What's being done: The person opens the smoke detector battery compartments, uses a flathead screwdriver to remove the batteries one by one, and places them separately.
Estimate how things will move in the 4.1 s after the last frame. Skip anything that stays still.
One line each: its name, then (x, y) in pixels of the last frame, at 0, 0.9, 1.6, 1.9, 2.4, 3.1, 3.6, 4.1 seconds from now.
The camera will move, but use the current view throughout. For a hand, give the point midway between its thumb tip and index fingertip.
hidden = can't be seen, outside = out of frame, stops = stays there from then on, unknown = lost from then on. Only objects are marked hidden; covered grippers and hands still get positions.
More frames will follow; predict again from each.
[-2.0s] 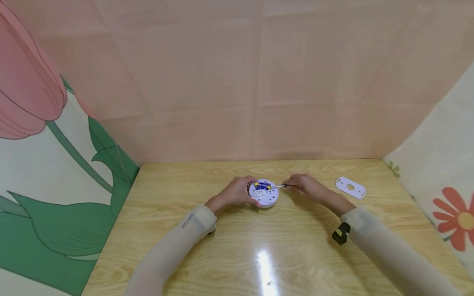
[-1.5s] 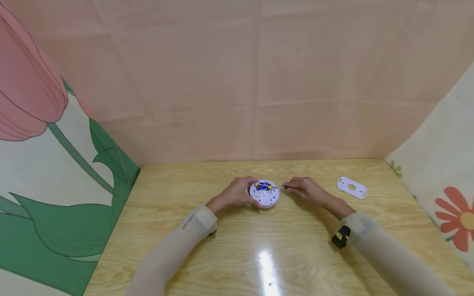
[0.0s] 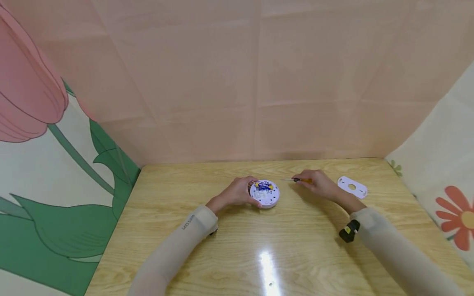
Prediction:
yellow-handled flathead screwdriver: (302, 179) (308, 171) stops
right hand: (304, 181) (310, 172) (311, 170) (311, 169) (311, 169) (303, 167) (293, 172) (285, 181)

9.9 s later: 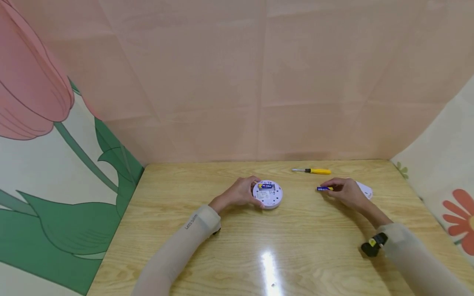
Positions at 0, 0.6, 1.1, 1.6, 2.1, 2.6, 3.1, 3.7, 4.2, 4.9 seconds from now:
right hand: (332, 189) (333, 191) (332, 190) (330, 185) (320, 182) (310, 180) (299, 179) (285, 182) (277, 186) (272, 187)

